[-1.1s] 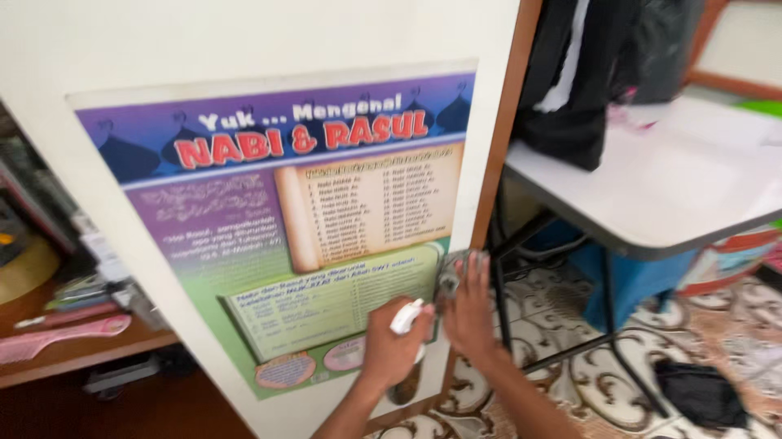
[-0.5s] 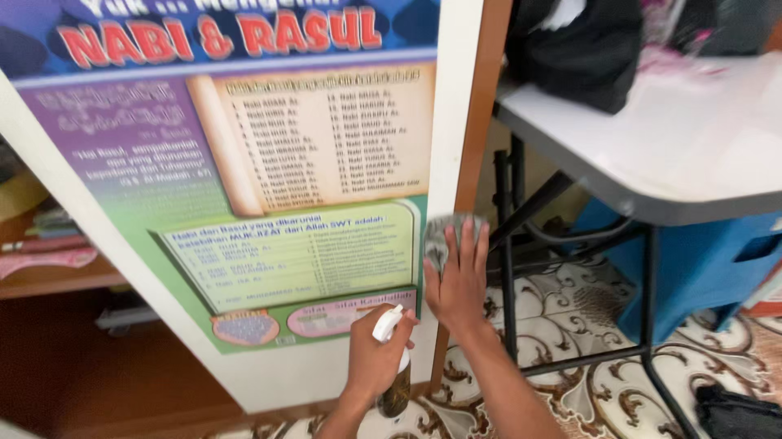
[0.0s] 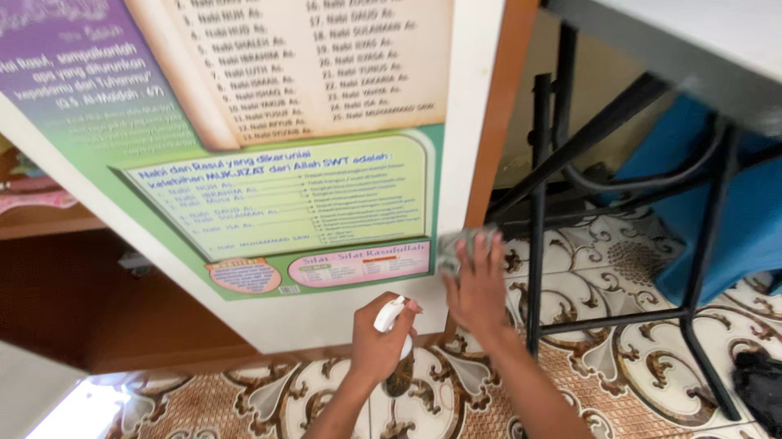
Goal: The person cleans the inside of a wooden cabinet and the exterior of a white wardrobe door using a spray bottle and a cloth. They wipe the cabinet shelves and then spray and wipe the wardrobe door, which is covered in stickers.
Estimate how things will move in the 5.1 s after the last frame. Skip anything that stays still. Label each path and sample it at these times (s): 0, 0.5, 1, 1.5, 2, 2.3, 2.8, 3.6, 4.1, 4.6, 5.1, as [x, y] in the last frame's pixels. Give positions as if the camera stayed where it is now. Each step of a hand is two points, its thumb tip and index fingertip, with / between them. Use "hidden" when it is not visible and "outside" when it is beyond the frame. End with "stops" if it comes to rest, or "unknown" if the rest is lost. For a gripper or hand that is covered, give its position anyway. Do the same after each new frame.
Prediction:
spray bottle with white nozzle: [395, 334] [374, 351] [376, 355] [374, 348] [377, 349] [362, 358] [323, 379] [312, 383] [296, 382] [320, 390] [288, 388]
gray-green cloth: [464, 248] [472, 243] [467, 283] [464, 287] [466, 284] [460, 284] [380, 328] [384, 295] [355, 308] [438, 313] [334, 334]
left hand: [415, 304]/[418, 312] [394, 327]/[393, 337] [399, 340]/[391, 343] [400, 332]/[388, 343] [398, 343]/[389, 343] [382, 341]/[377, 349] [345, 360]/[343, 362] [334, 366]/[332, 366] [318, 367]/[317, 365] [341, 377]/[339, 373] [309, 374]/[307, 371]
right hand: [445, 272]/[464, 239] [447, 258]/[474, 236] [453, 289]/[481, 267] [451, 293]/[492, 273] [450, 291]/[495, 277] [443, 289]/[489, 280] [369, 333]/[367, 314] [361, 307]/[367, 291] [351, 319]/[330, 313] [444, 330]/[414, 320] [338, 348]/[315, 341]

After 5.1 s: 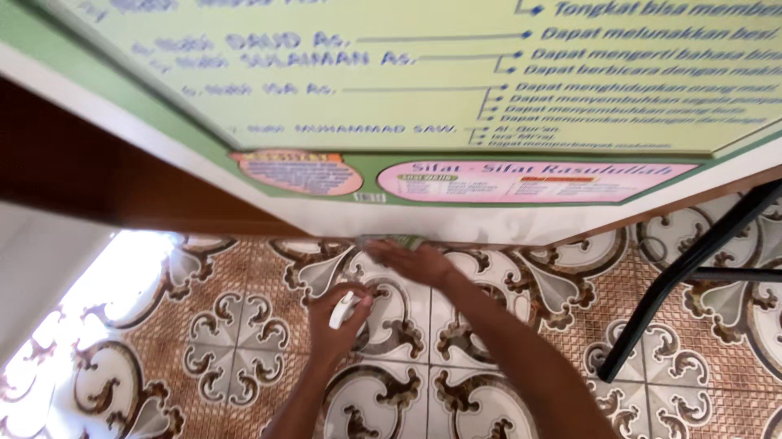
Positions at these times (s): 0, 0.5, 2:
spray bottle with white nozzle: [343, 312] [346, 315] [293, 306]
gray-green cloth: [391, 243] [516, 242] [348, 230]
left hand: [368, 299]/[366, 295] [371, 302]/[370, 299] [314, 291]/[314, 288]
right hand: [394, 258]/[369, 248] [513, 261]/[485, 242] [352, 247]/[317, 234]

